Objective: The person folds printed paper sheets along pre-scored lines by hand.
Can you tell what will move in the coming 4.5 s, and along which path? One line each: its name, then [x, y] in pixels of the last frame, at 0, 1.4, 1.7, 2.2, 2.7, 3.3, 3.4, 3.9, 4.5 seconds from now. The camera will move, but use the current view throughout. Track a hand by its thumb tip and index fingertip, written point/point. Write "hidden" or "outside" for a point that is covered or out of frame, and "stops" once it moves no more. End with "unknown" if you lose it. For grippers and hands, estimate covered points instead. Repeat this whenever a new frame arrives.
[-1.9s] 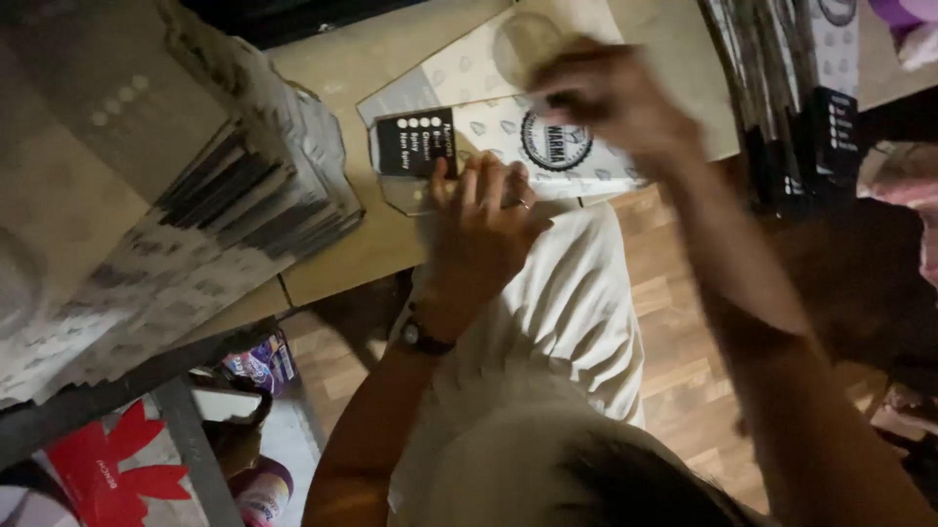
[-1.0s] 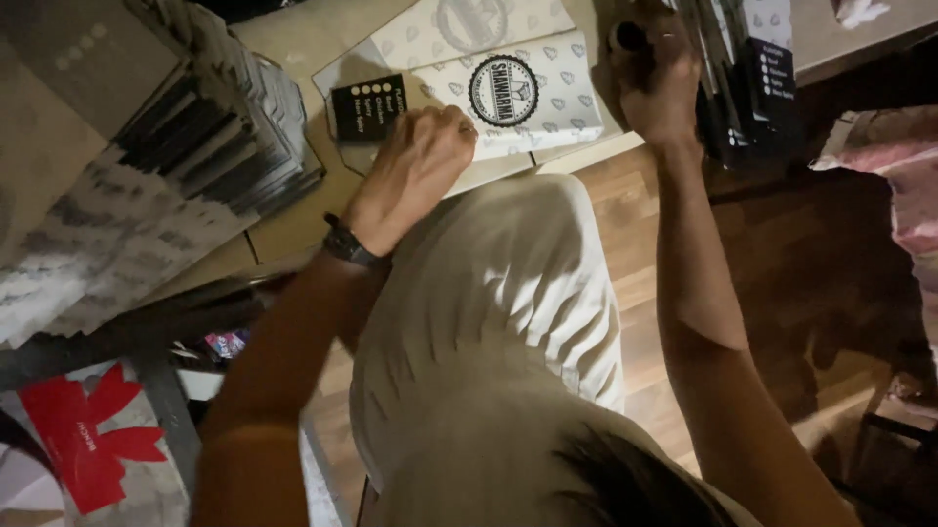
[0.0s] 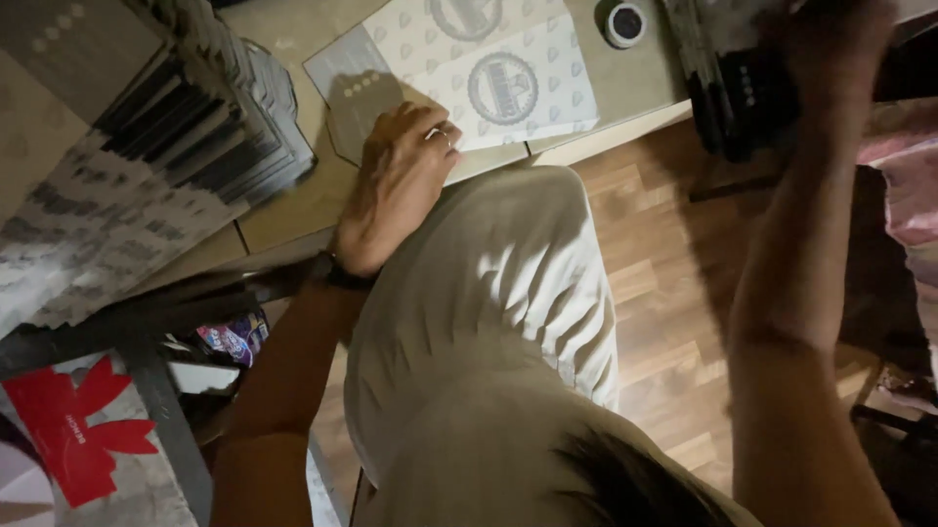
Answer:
left hand: [457, 163]/[455, 136] [456, 148]/[456, 136] [460, 143]/[457, 138] [456, 142]/[461, 133] [465, 154]/[461, 140] [443, 144]/[451, 145] [464, 147]/[461, 144] [463, 149]/[458, 155] [404, 166]/[399, 166]

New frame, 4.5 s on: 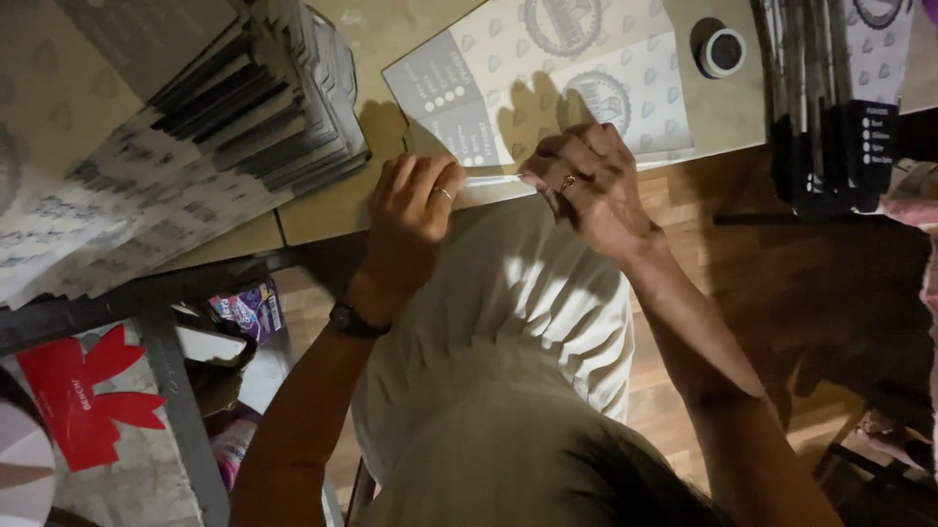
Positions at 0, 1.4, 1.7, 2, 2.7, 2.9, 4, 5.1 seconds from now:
small round white jar with dark center: [723, 53] [723, 53] [723, 53] [723, 53] [723, 53] [723, 53] [723, 53] [561, 162]
left hand: [465, 175]/[458, 173] [454, 152]/[433, 171] [448, 150]/[431, 172] [441, 156]/[431, 171] [519, 223]/[501, 157] [517, 233]/[511, 155] [499, 160]/[541, 146] [486, 179]/[536, 145]
right hand: [523, 171]/[534, 172] [525, 151]/[531, 152] [525, 147]/[528, 147] [529, 143]/[531, 145] [574, 149]/[579, 147] [572, 144]/[579, 149] [607, 143]/[622, 137] [557, 172]/[560, 149]

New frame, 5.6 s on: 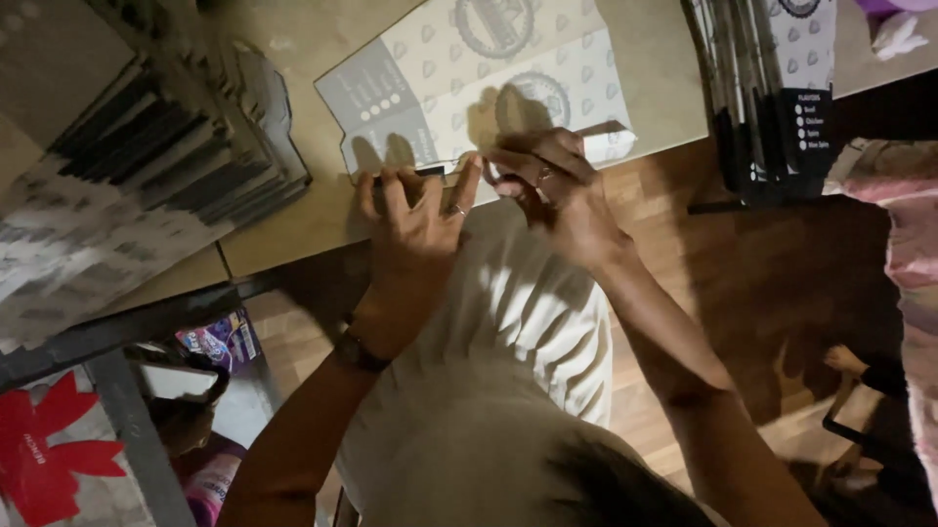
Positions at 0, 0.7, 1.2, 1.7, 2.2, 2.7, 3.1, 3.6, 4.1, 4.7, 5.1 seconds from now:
small round white jar with dark center: [495, 170] [579, 149] [505, 163] [499, 163] [447, 157] [478, 163] [346, 165] [348, 155] [334, 162] stops
printed shawarma wrapper sheet: [473, 91] [473, 92] [474, 91] [474, 92] [474, 96] [473, 84] [470, 93] [477, 88] [512, 91] [518, 90] [515, 83]
left hand: [434, 196]/[478, 156] [445, 195]/[477, 157] [486, 221]/[471, 160] [468, 232]/[442, 169] [484, 239]/[457, 156] [498, 186]/[486, 170] [365, 180]/[352, 170] [372, 179]/[374, 173] [397, 184]/[399, 173] [439, 168]/[442, 203] [499, 178]/[513, 164]
right hand: [492, 181]/[502, 161] [564, 169]/[561, 158] [503, 177]/[503, 148] [492, 181]/[486, 150] [492, 151]/[469, 130] [508, 173]/[505, 159] [504, 174]/[509, 172] [513, 175]/[522, 173] [555, 168]/[556, 157] [550, 162]/[552, 152] [546, 157]/[546, 149]

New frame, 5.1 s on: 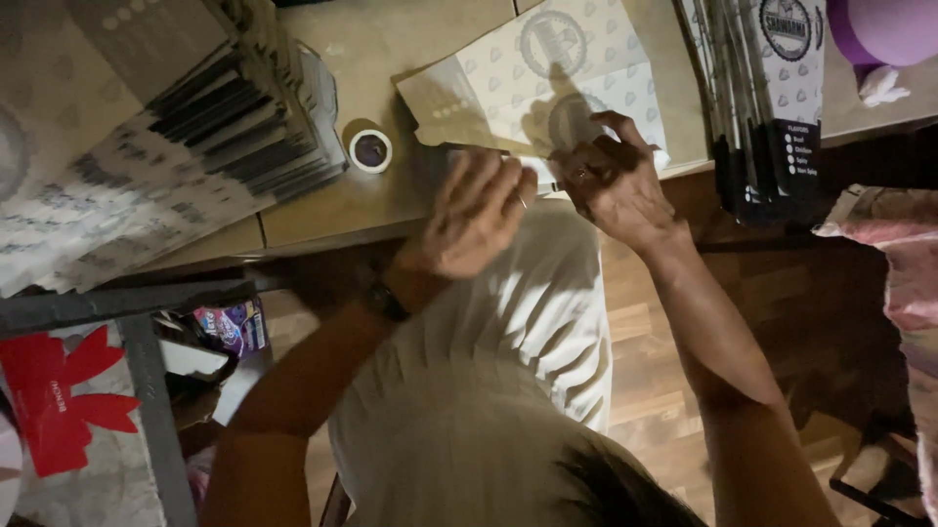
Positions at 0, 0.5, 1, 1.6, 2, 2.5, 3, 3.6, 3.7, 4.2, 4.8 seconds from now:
printed shawarma wrapper sheet: [532, 95] [536, 94] [562, 73] [851, 72] [536, 91] [530, 82] [526, 87] [533, 84] [535, 84] [528, 102] [529, 109]
left hand: [512, 175]/[526, 163] [519, 203]/[510, 164] [531, 195]/[524, 160] [536, 203]/[524, 157] [534, 211]/[524, 157] [534, 191]/[508, 145] [537, 175]/[509, 136] [537, 182]/[511, 137] [539, 180]/[511, 138] [541, 185]/[509, 139] [536, 190]/[509, 146]
right hand: [555, 165]/[556, 157] [562, 155]/[563, 150] [571, 146]/[590, 164] [827, 38]/[917, 41] [520, 155]/[546, 163] [558, 115]/[558, 113] [498, 18]/[500, 12] [518, 2]/[513, 7] [536, 3]/[527, 16] [539, 92]/[536, 89] [530, 107]/[533, 117]

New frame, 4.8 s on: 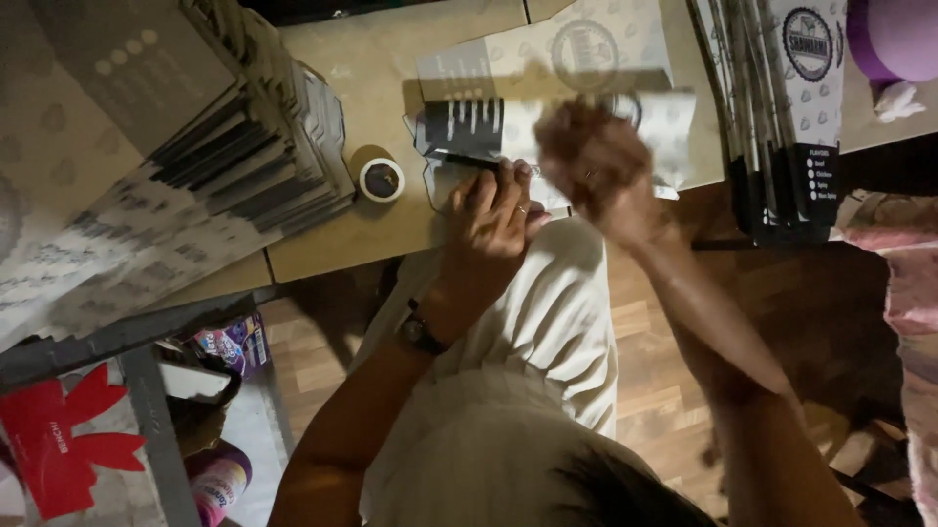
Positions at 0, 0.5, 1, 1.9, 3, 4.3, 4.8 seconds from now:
printed shawarma wrapper sheet: [545, 135] [541, 112] [541, 119] [551, 142] [553, 145] [552, 142] [555, 137]
left hand: [552, 219]/[523, 172] [553, 209]/[523, 165] [545, 205]/[520, 163] [528, 205]/[511, 179] [493, 158]/[488, 167] [497, 164]/[500, 189] [563, 215]/[570, 156]
right hand: [546, 132]/[549, 142] [511, 46]/[502, 24] [568, 40]/[556, 43] [540, 170]/[532, 167] [640, 186]/[624, 188] [616, 184]/[618, 178] [600, 204]/[606, 160]

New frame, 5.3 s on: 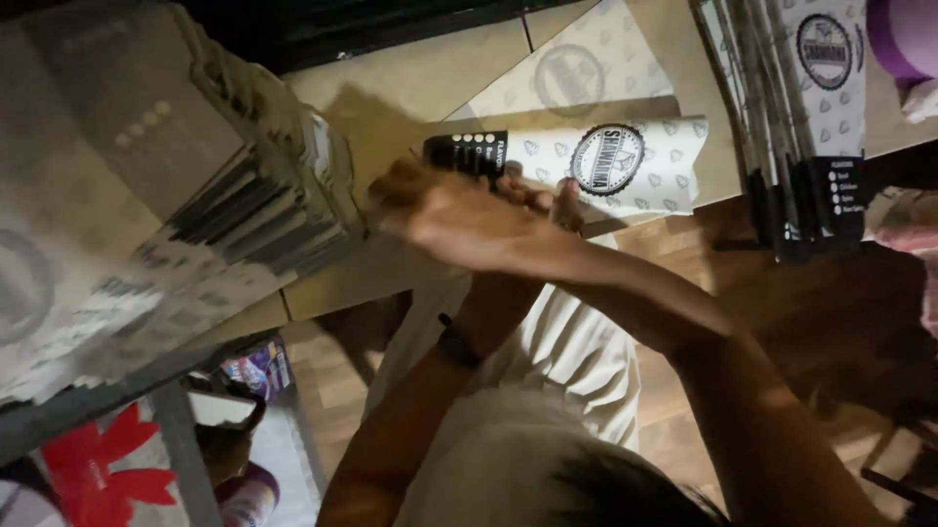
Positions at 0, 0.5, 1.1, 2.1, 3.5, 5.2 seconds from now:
small round white jar with dark center: [390, 205] [506, 147] [627, 114] [642, 106] [578, 107] [718, 132]
left hand: [562, 235]/[555, 210] [551, 211]/[561, 178] [541, 201]/[564, 178] [548, 221]/[568, 181] [572, 232]/[549, 176] [520, 243]/[519, 220]
right hand: [416, 215]/[393, 215] [510, 144]/[494, 136] [631, 122]/[623, 114] [630, 127]/[627, 105] [565, 118]/[560, 109] unknown

